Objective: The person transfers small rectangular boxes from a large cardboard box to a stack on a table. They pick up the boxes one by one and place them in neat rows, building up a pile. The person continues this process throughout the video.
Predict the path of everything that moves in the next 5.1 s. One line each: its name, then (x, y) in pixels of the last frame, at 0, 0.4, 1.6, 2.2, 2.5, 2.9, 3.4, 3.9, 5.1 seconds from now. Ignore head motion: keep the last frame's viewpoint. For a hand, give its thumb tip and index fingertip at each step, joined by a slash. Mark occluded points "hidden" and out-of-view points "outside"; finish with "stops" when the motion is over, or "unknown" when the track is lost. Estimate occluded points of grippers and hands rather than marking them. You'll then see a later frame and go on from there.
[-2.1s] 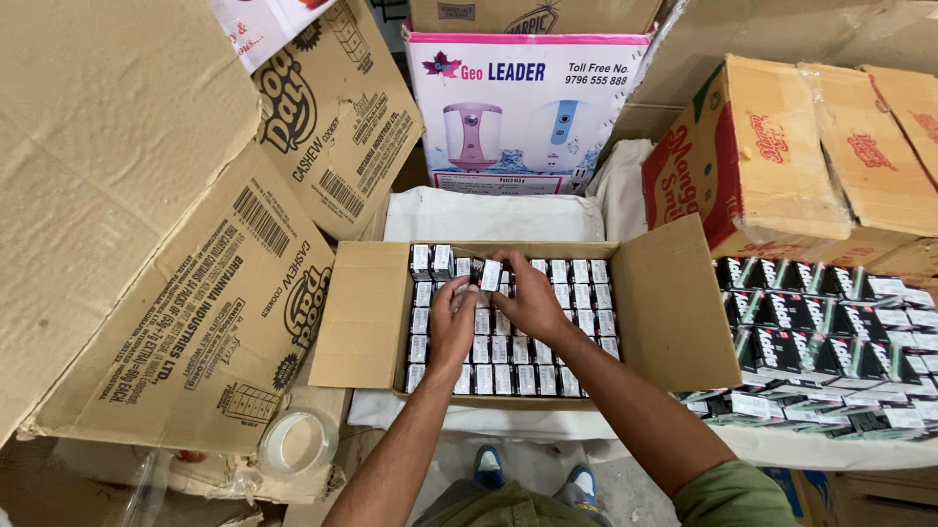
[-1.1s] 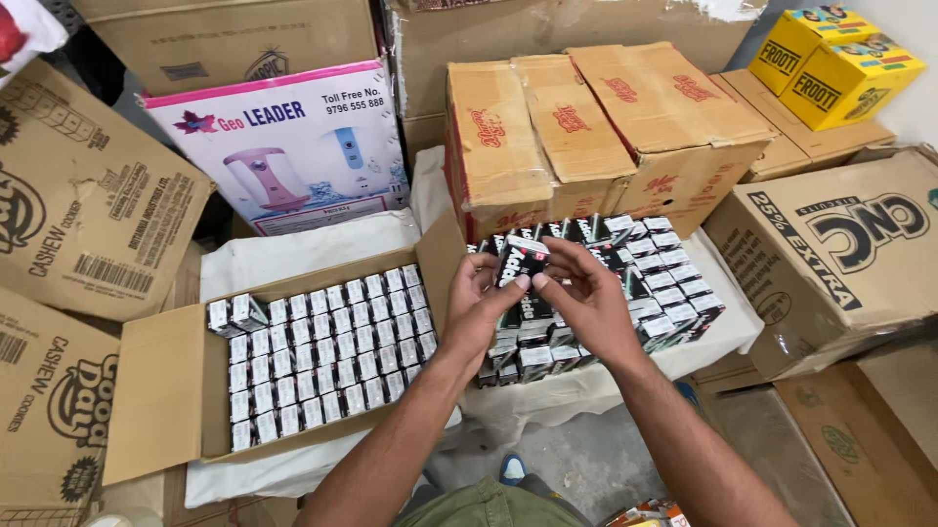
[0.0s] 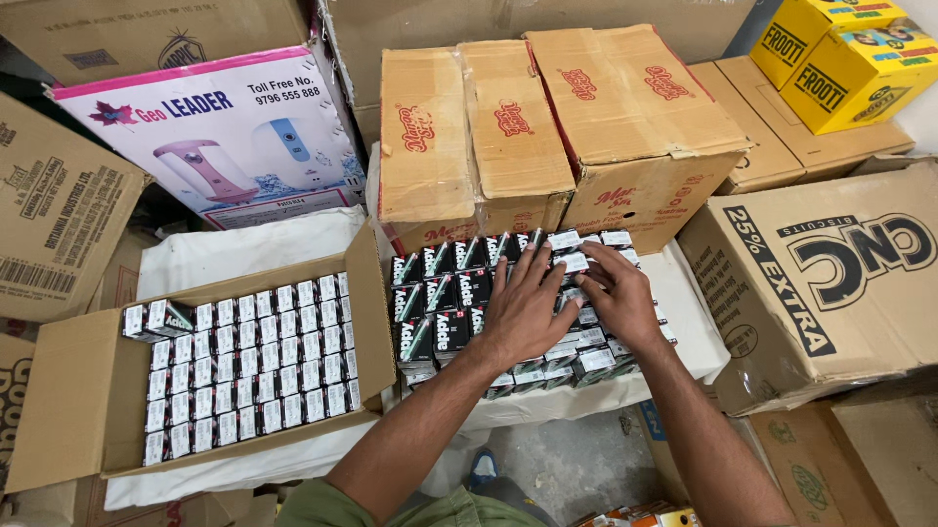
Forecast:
small black Appy drink carton: (169, 318) (169, 318) (169, 318) (169, 318) (169, 318) (169, 318) (164, 313) (170, 322) (469, 287)
left hand: (576, 297)/(564, 266) (579, 301)/(558, 268) (477, 332)/(486, 287) (268, 391)/(273, 355) (204, 411)/(211, 378) (154, 397)/(166, 368) (100, 350)/(124, 333) (145, 353)/(155, 331) (456, 303)/(447, 261)
right hand: (580, 280)/(581, 245) (570, 282)/(580, 251) (485, 308)/(484, 267) (253, 399)/(252, 358) (207, 410)/(210, 374) (168, 377)/(166, 342) (151, 341)/(158, 294) (150, 342)/(166, 307) (482, 295)/(476, 258)

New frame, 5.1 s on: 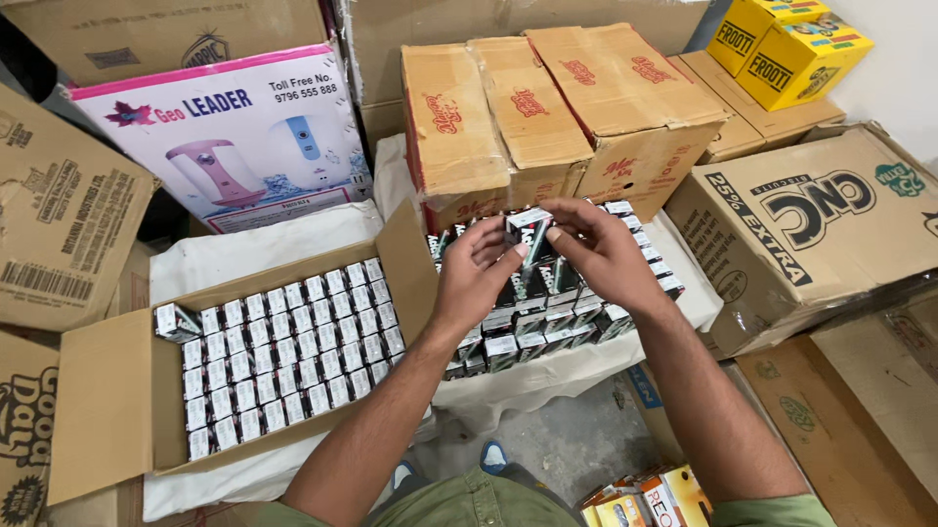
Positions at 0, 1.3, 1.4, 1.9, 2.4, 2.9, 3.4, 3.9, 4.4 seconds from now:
small black Appy drink carton: (528, 234) (594, 242) stops
left hand: (523, 246)/(503, 215) (613, 278)/(599, 243) (613, 276)/(598, 242) (613, 264)/(598, 235) (560, 248)/(564, 219) (395, 295)/(396, 258) (252, 349)/(251, 320) (136, 347)/(139, 345) (164, 343)/(159, 346)
right hand: (548, 234)/(539, 203) (601, 258)/(600, 229) (601, 259)/(600, 229) (611, 260)/(608, 227) (581, 234)/(573, 210) (413, 270)/(403, 241) (264, 330)/(245, 306) (167, 337)/(161, 306) (171, 348)/(173, 311)

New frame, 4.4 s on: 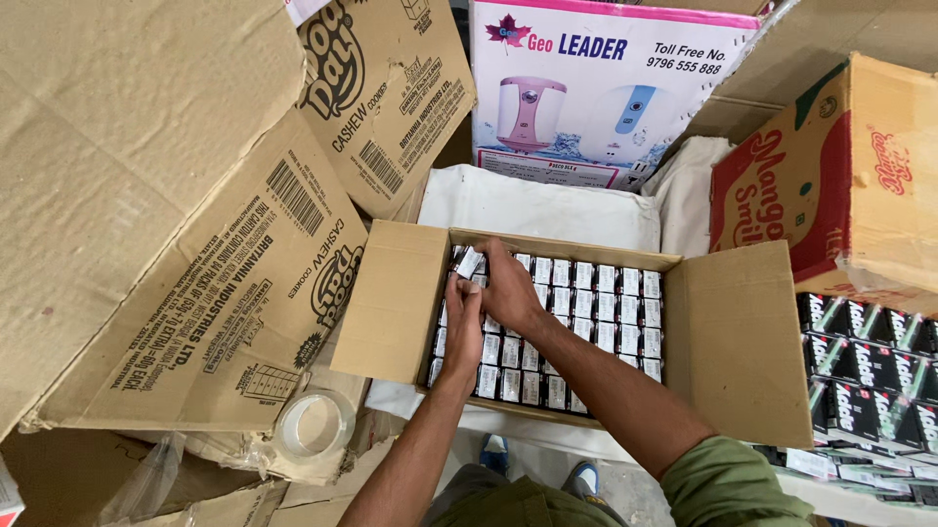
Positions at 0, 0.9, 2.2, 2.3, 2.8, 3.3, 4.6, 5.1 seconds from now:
small black Appy drink carton: (469, 266) (694, 293) outside outside outside stops
left hand: (476, 283)/(450, 274) (705, 320)/(693, 285) outside outside outside outside (631, 394)/(637, 385) (614, 401)/(614, 390)
right hand: (464, 284)/(476, 248) (699, 320)/(739, 277) outside outside outside outside (653, 411)/(646, 393) (631, 410)/(628, 385)

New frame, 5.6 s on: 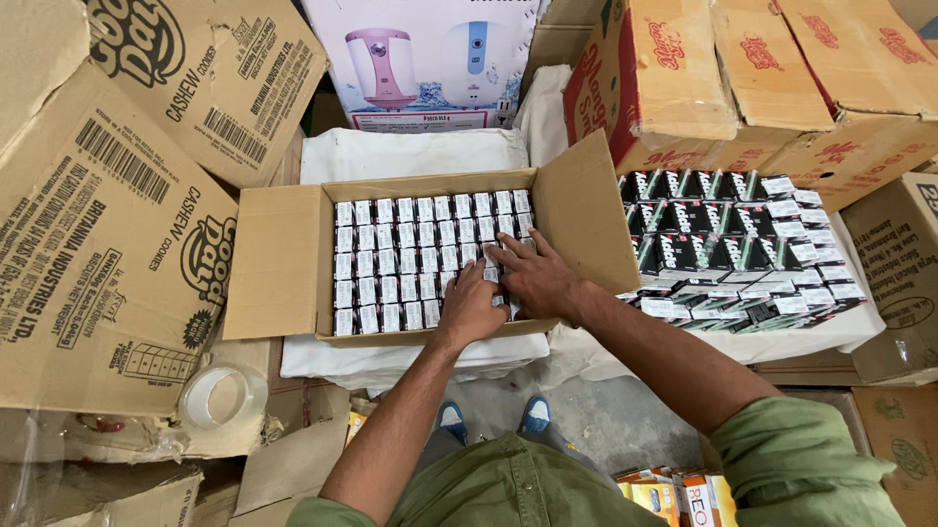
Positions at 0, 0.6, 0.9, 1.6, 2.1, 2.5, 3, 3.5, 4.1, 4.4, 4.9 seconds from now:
small black Appy drink carton: hidden hidden hidden hidden (494, 285) (498, 285) (511, 265) (620, 255) (883, 280) (838, 289) (819, 282)
left hand: (504, 310)/(505, 298) (507, 309)/(504, 298) (505, 306)/(502, 295) (495, 306)/(499, 294) (494, 302)/(501, 288) (508, 306)/(502, 277) (499, 271)/(497, 251) (613, 247)/(620, 220) (910, 358)/(862, 286) (876, 366)/(811, 297) (869, 355)/(797, 297)
right hand: (519, 314)/(509, 285) (505, 310)/(503, 295) (506, 304)/(509, 285) (510, 293)/(509, 291) (503, 287)/(511, 278) (498, 278)/(509, 266) (518, 247)/(521, 260) (639, 269)/(641, 226) (886, 299)/(922, 251) (850, 310)/(873, 268) (832, 298)/(842, 260)

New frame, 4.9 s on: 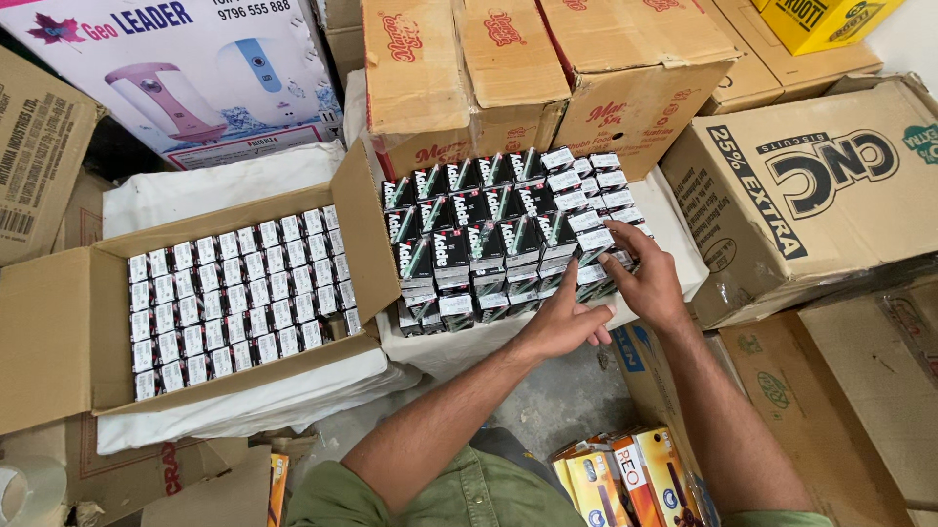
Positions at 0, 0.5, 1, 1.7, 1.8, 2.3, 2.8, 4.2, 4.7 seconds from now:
small black Appy drink carton: hidden hidden hidden hidden hidden (285, 302) (294, 298) (553, 191) (607, 155)
left hand: (613, 315)/(572, 264) (601, 311)/(565, 264) (536, 307)/(555, 278) (288, 301)/(300, 295) (281, 307)/(292, 304) (298, 326)/(294, 306) (310, 325)/(306, 301) (539, 201)/(535, 167) (591, 188)/(594, 130)
right hand: (604, 259)/(605, 220) (606, 261)/(610, 226) (606, 243)/(604, 212) (301, 309)/(277, 287) (296, 314)/(277, 295) (322, 314)/(313, 288) (320, 305)/(313, 282) (534, 215)/(551, 158) (592, 166)/(627, 129)

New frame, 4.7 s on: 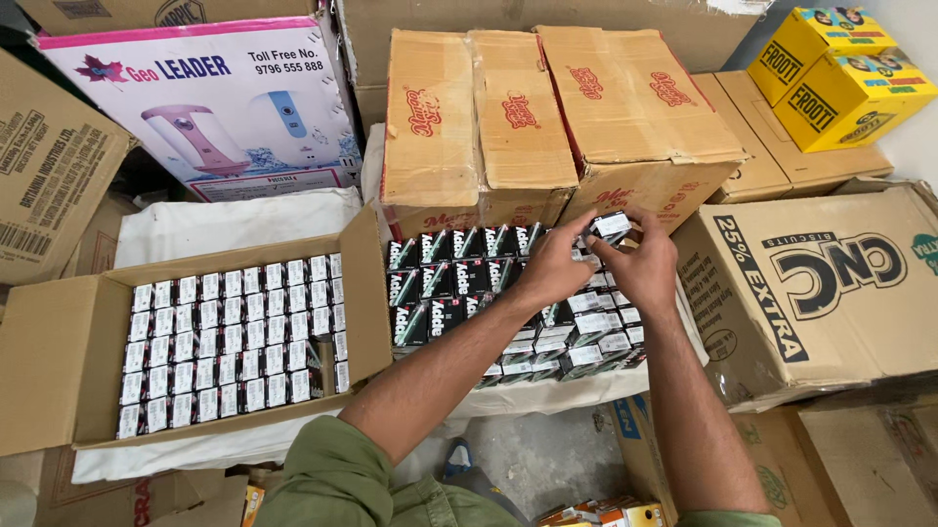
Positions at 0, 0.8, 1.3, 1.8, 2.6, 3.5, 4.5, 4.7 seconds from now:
small black Appy drink carton: (608, 230) (583, 231) stops
small black Appy drink carton: (321, 321) (321, 321) (321, 321) (321, 321) (321, 321) (304, 319) (349, 312) (414, 305)
left hand: (588, 264)/(596, 208) (579, 254)/(582, 205) (562, 256)/(574, 219) (428, 279)/(444, 236) (266, 322)/(276, 295) (288, 352)/(289, 319) (304, 346)/(340, 310) (369, 326)/(399, 299)
right hand: (590, 242)/(628, 209) (592, 239)/(604, 214) (592, 243)/(597, 220) (461, 279)/(462, 252) (287, 341)/(284, 320) (303, 338)/(295, 312) (320, 352)/(329, 286) (390, 342)/(403, 283)

